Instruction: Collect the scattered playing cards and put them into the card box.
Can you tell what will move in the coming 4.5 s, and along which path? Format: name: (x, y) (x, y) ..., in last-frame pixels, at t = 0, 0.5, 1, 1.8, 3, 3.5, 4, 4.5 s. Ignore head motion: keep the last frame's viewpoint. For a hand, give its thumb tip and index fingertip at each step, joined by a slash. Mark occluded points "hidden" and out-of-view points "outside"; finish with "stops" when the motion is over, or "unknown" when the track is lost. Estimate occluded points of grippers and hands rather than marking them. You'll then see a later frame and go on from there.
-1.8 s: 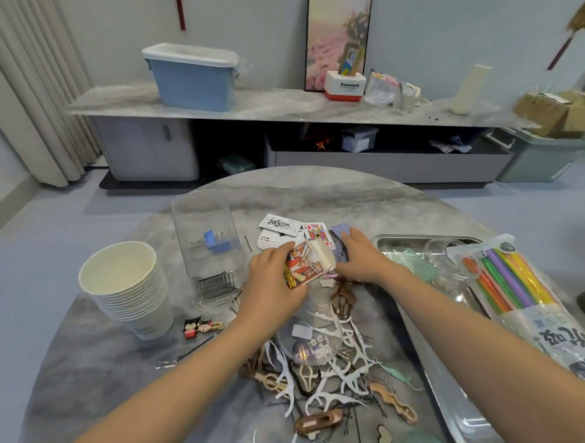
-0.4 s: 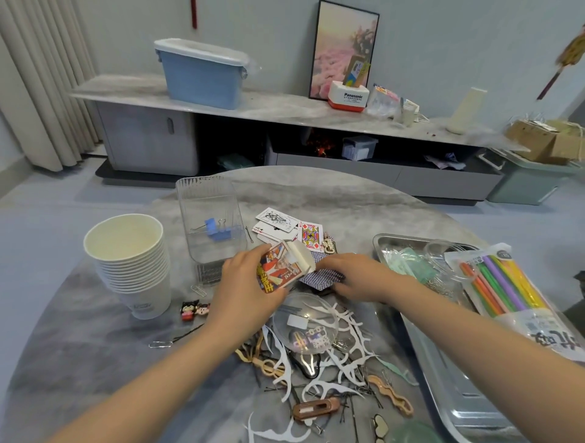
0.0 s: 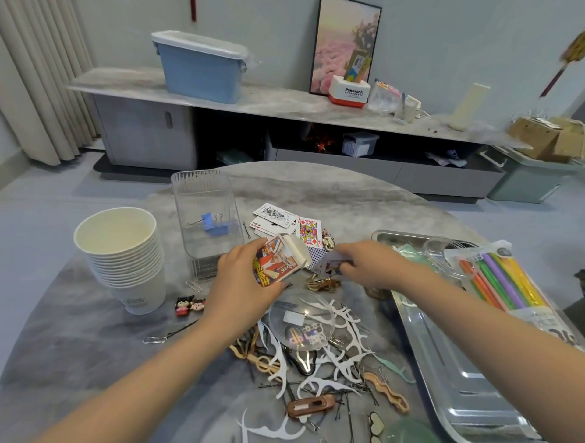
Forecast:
red illustrated card box: (279, 259) (293, 268) (310, 303) (332, 325) (284, 266) (273, 269) (273, 268) (283, 289)
playing cards with jack of clubs: (333, 261) (363, 280) (375, 313) (388, 351) hidden hidden hidden hidden
playing cards with black joker: (273, 221) (273, 221) (273, 221) (273, 221) (273, 221) (266, 221) (285, 227) (370, 291)
left hand: (284, 276)/(269, 230) (294, 287)/(283, 239) (313, 327)/(328, 275) (323, 338)/(348, 293) (288, 285)/(275, 240) (282, 286)/(264, 242) (283, 290)/(263, 243) (298, 316)/(278, 260)
right hand: (342, 261)/(340, 262) (354, 281)/(346, 268) (361, 315)/(348, 331) (368, 351)/(375, 371) (322, 241)/(317, 230) (261, 243)/(272, 212) (295, 231)/(293, 236) (370, 285)/(371, 298)

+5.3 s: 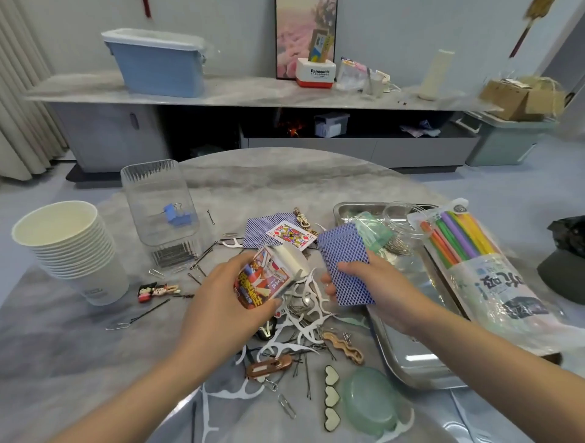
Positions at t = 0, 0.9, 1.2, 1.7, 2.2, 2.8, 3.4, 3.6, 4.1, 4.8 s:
red illustrated card box: (265, 276) (325, 282) (314, 284) (313, 293) (309, 297) (307, 292) (292, 276) (286, 276) (260, 265) (222, 266)
playing cards with black joker: (346, 264) (413, 278) (383, 274) (361, 277) (351, 297) (351, 288) hidden hidden hidden hidden
left hand: (280, 300)/(259, 248) (339, 307)/(322, 256) (323, 312)/(320, 263) (324, 319)/(326, 267) (317, 321)/(323, 267) (312, 315)/(315, 261) (298, 298)/(289, 248) (295, 297)/(285, 247) (264, 289)/(251, 242) (230, 289)/(213, 241)
right hand: (336, 265)/(327, 257) (381, 291)/(402, 272) (365, 288)/(374, 254) (351, 288)/(370, 258) (354, 345)/(362, 287) (336, 318)/(339, 236) (317, 292)/(315, 249) (308, 295)/(310, 249) (301, 252)/(298, 237) (260, 233)/(277, 228)

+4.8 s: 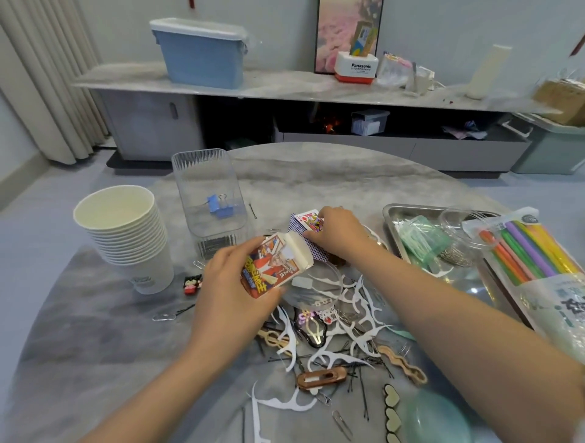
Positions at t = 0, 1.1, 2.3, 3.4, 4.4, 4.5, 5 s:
red illustrated card box: (274, 263) (259, 274) (352, 294) (362, 301) (366, 306) (367, 306) (354, 303)
playing cards with king of clubs: (308, 230) (304, 224) (476, 282) (462, 294) (489, 307) (485, 305) (486, 281)
left hand: (281, 288)/(267, 236) (268, 300)/(253, 244) (360, 322)/(352, 263) (372, 330)/(363, 268) (375, 334)/(369, 274) (375, 332)/(371, 273) (363, 335)/(362, 282)
right hand: (305, 231)/(322, 226) (311, 237)/(316, 236) (489, 292)/(474, 267) (461, 287)/(460, 270) (462, 297)/(470, 286) (460, 296)/(463, 284) (480, 264)/(484, 270)

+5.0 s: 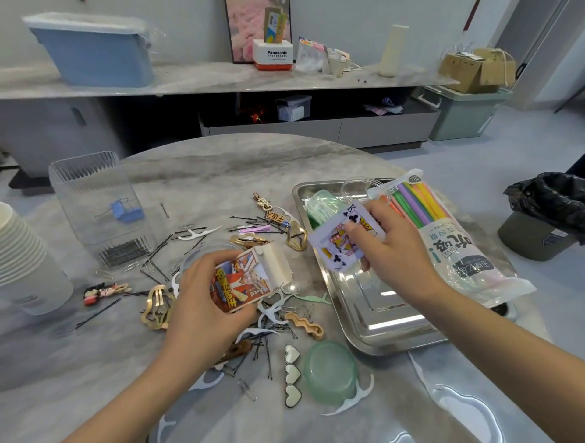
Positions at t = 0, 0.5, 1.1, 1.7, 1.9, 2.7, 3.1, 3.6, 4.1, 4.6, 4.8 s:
red illustrated card box: (245, 279) (245, 289) (250, 292) (251, 307) (258, 310) (257, 314) (260, 317) (263, 315) (261, 312) (259, 305) (263, 309)
playing cards with king of clubs: (346, 237) (306, 255) (304, 275) (302, 286) (308, 286) (313, 286) (313, 296) (304, 287) (298, 279) (291, 279) (288, 286)
left hand: (259, 305)/(247, 258) (268, 311)/(247, 269) (262, 313)/(258, 256) (262, 327)/(264, 268) (268, 333)/(269, 268) (274, 344)/(273, 273) (273, 350)/(277, 281) (301, 343)/(279, 279) (285, 327)/(272, 269) (288, 326)/(270, 264) (290, 328)/(276, 269)
right hand: (347, 223)/(348, 227) (313, 247)/(317, 245) (308, 265)/(314, 264) (294, 279)/(311, 275) (296, 275)/(312, 266) (299, 276)/(314, 267) (300, 287)/(315, 278) (288, 276)/(300, 267) (289, 279)/(287, 263) (286, 278)/(285, 260) (278, 289)/(277, 274)

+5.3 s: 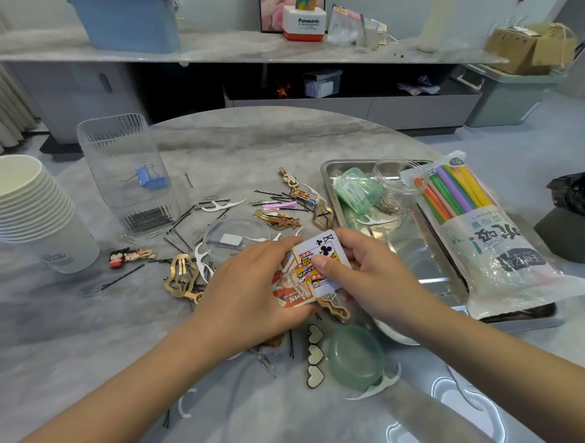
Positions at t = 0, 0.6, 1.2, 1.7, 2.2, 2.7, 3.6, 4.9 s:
red illustrated card box: (290, 281) (282, 279) (286, 262) (252, 292) (125, 300) (101, 309) (120, 302) (125, 304)
playing cards with king of clubs: (321, 261) (293, 259) hidden hidden hidden hidden hidden hidden
left hand: (316, 304)/(304, 238) (312, 298)/(294, 232) (311, 272)/(284, 209) (236, 281)/(235, 260) (113, 285)/(104, 262) (83, 285)/(88, 261) (112, 282)/(103, 241) (105, 282)/(102, 239)
right hand: (312, 255)/(309, 251) (303, 275)/(288, 260) (314, 258)/(309, 231) (275, 277)/(271, 239) (152, 272)/(114, 249) (112, 288)/(83, 266) (105, 274)/(106, 264) (103, 275)/(99, 269)

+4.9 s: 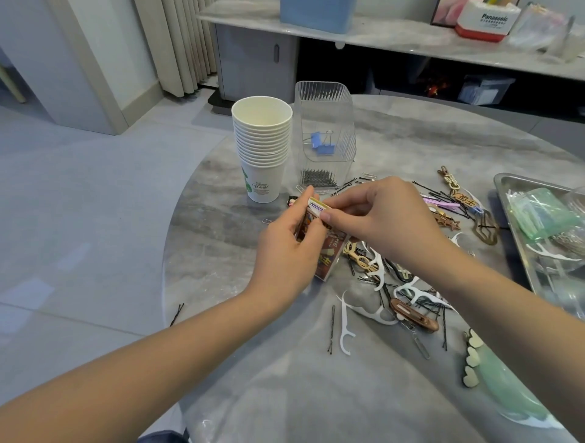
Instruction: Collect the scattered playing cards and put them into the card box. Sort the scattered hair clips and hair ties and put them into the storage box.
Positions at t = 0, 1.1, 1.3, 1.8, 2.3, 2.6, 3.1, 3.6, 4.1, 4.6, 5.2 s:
red illustrated card box: (324, 241) (317, 249) (329, 247) outside outside outside outside outside outside outside hidden
translucent green floss pick box: (543, 214) (543, 214) (543, 214) (543, 214) (543, 214) (543, 214) (543, 214) (553, 215) (557, 228) outside outside
left hand: (321, 217)/(312, 182) (309, 219)/(334, 208) (321, 212)/(341, 203) (498, 179)/(544, 167) (584, 224)/outside (563, 223)/(578, 218) outside (573, 228)/(554, 189) (548, 245)/(584, 197) (564, 276)/outside (555, 248)/(547, 244)
right hand: (320, 211)/(316, 206) (325, 253)/(315, 225) (337, 246)/(323, 218) (538, 215)/(534, 180) outside outside outside outside outside outside outside

